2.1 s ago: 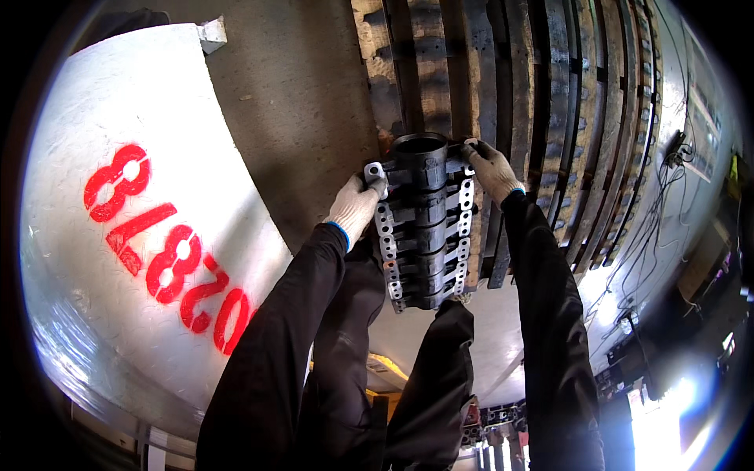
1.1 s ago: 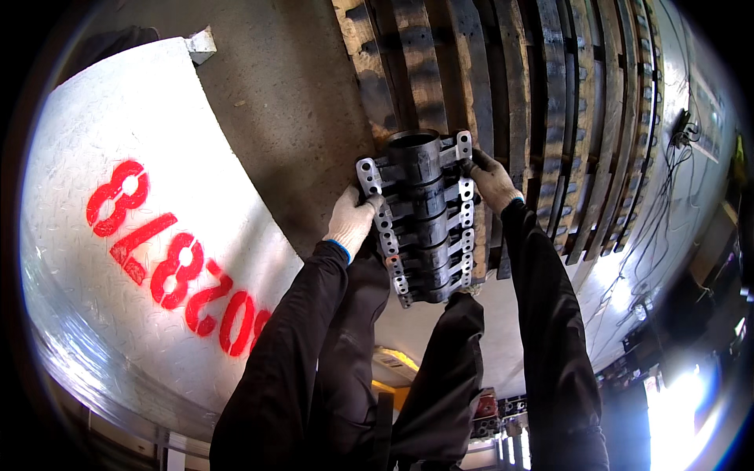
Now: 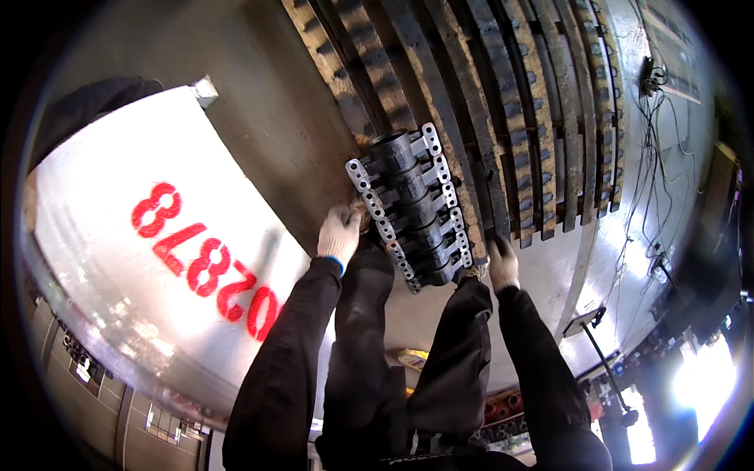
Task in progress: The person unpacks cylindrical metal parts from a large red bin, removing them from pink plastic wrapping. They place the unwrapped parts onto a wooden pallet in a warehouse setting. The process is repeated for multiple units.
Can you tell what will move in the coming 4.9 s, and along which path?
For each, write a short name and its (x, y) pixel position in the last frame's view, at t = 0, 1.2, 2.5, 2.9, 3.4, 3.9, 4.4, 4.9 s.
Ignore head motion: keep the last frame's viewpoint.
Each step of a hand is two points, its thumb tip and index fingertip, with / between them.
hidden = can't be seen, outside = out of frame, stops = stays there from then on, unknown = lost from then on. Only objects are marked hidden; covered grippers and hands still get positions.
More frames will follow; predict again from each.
black cylindrical metal part with red plug: hidden hidden (208, 347) (208, 347) (217, 325) (220, 328) (214, 333) (213, 400)
pink plastic bag: hidden hidden (208, 346) (208, 346) (217, 325) (220, 328) (213, 331) (212, 396)
left hand: (358, 211)/(346, 212) (366, 437)/(360, 427) (276, 451)/(275, 446) (242, 372)/(249, 368) (219, 311)/(231, 301) (226, 304)/(227, 299) (226, 324)/(226, 324) (244, 408)/(248, 399)
right hand: (492, 242)/(494, 233) (528, 360)/(526, 350) (265, 417)/(280, 400) (321, 379)/(340, 369) (364, 410)/(383, 400) unknown

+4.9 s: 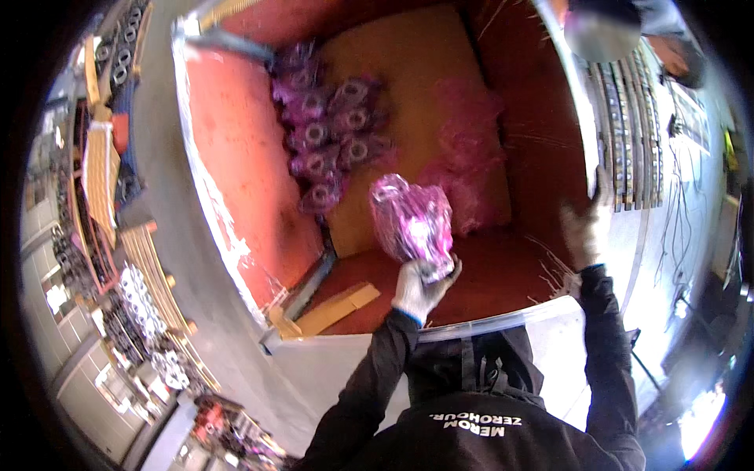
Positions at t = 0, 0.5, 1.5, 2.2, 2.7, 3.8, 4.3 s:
black cylindrical metal part with red plug: (415, 224) (521, 299) (574, 335) (576, 385) (573, 370) (527, 407) (505, 431)
pink plastic bag: (412, 219) (519, 290) (577, 322) (586, 367) (582, 351) (543, 380) (491, 431)
left hand: (434, 267)/(442, 255) (500, 352)/(506, 319) (510, 370)/(515, 364) (492, 388)/(539, 398) (521, 417)/(539, 378) (473, 409)/(470, 385) (401, 442)/(374, 413)
right hand: (569, 203)/(600, 169) (560, 254)/(542, 236) (671, 311)/(673, 282) (615, 310)/(563, 296) (596, 281)/(581, 261) (633, 448)/(668, 406) (545, 395)/(555, 357)

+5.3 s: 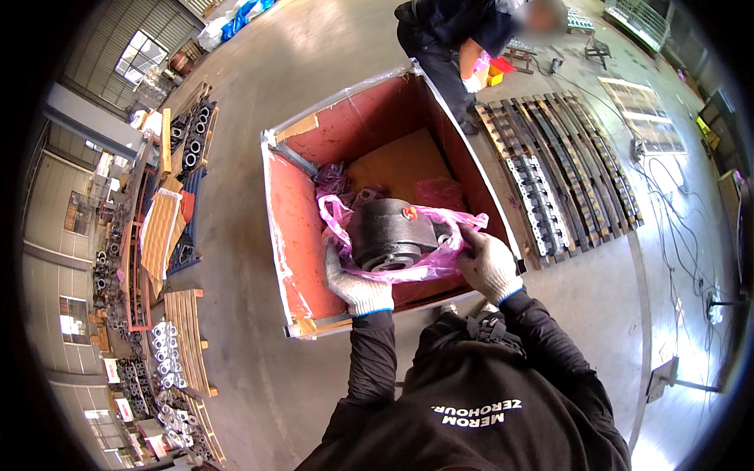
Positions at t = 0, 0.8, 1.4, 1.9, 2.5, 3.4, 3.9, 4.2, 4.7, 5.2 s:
black cylindrical metal part with red plug: (390, 235) (403, 249) (430, 240) (434, 249) (438, 255) (519, 280) (614, 279) (616, 259) (629, 218) (625, 229)
pink plastic bag: (434, 250) (367, 237) (386, 225) (395, 227) (359, 176) (371, 267) (371, 267) (371, 267) (371, 267) hidden
left hand: (331, 245)/(339, 224) (340, 235)/(353, 219) (396, 205)/(406, 200) (400, 261)/(397, 250) (337, 175)/(327, 175) (469, 274)/(470, 255) (571, 269)/(565, 250) (556, 238)/(573, 237) (594, 235)/(600, 236) (592, 223)/(605, 232)
right hand: (466, 255)/(464, 231) (494, 256)/(498, 217) (426, 270)/(446, 228) (435, 286)/(443, 251) (442, 295)/(447, 261) (534, 289)/(554, 256) (589, 294)/(627, 265) (623, 290)/(643, 264) (637, 276)/(644, 227) (613, 206)/(593, 217)

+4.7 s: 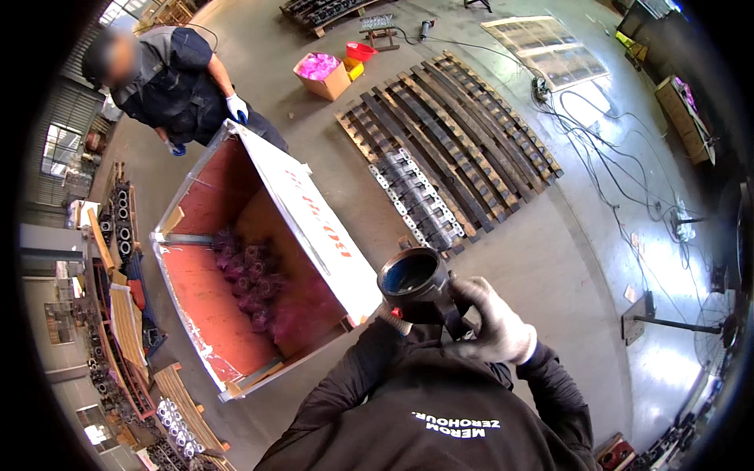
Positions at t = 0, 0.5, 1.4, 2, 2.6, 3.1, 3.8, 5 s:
black cylindrical metal part with red plug: (416, 284) (457, 264) (514, 218) (495, 211) stops
left hand: (419, 275)/(438, 266) (428, 249)/(453, 250) (488, 243)/(494, 247) (477, 223)/(476, 233) (480, 223)/(477, 229) (480, 222)/(478, 227) (470, 251)/(459, 253) (410, 400)/(410, 397)
right hand: (452, 347)/(456, 283) (453, 220)/(431, 238) (522, 215)/(520, 222) (506, 202)/(507, 210) (503, 202)/(504, 205) (506, 205)/(507, 206) (537, 244)/(542, 241) (518, 278)/(515, 279)

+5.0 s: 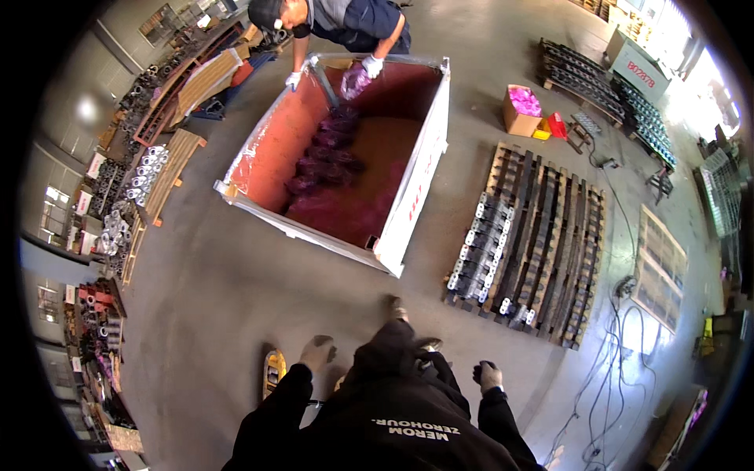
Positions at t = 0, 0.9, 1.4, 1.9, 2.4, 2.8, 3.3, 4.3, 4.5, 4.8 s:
dark cylindrical metal part with flanges: hidden hidden hidden (335, 180) (335, 180) (337, 179) (337, 191) (309, 164) (306, 150) (296, 134)
pink plastic bag: hidden hidden hidden (337, 182) (337, 182) (336, 180) (337, 190) (309, 160) (309, 144) (299, 127)
left hand: (331, 340)/(332, 340) (266, 294)/(267, 295) (275, 247)/(276, 250) (313, 202)/(315, 207) (345, 187)/(348, 195) (356, 186)/(358, 187) (336, 206)/(341, 208) (280, 162)/(296, 145) (282, 136)/(299, 119) (264, 157)/(287, 127)
right hand: (483, 362)/(479, 361) (419, 306)/(434, 302) (396, 196)/(425, 191) (417, 214)/(440, 205) (440, 228)/(464, 226) (454, 241)/(476, 237) (436, 245)/(460, 245) (348, 172)/(345, 167) (352, 163)/(349, 157) (350, 151)/(346, 144)

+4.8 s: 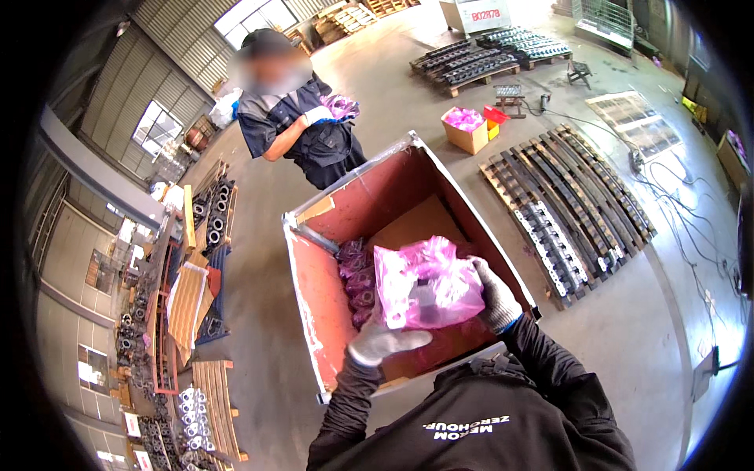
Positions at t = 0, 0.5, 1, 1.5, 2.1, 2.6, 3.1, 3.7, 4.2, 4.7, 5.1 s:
dark cylindrical metal part with flanges: (429, 288) (423, 307) (409, 320) (409, 316) (416, 315) (421, 320) (422, 317) (425, 304) (424, 314) (443, 306) (454, 303)
pink plastic bag: (426, 280) (415, 294) (400, 315) (402, 309) (407, 305) (403, 302) (398, 302) (384, 292) (387, 295) (431, 278) (445, 269)
left hand: (421, 335)/(407, 290) (414, 311)/(398, 293) (390, 336)/(382, 317) (388, 323)/(362, 308) (378, 326)/(372, 312) (376, 337)/(360, 315) (364, 335)/(370, 318) (371, 322)/(379, 305) (388, 323)/(380, 306) (448, 301)/(424, 269) (423, 276)/(418, 273)
right hand: (481, 262)/(464, 261) (461, 280)/(462, 268) (456, 297)/(461, 283) (470, 313)/(454, 303) (458, 307)/(449, 284) (458, 291)/(460, 271) (483, 304)/(464, 290) (444, 336)/(440, 318) (487, 332)/(477, 281) (443, 336)/(456, 292) (455, 332)/(466, 296)

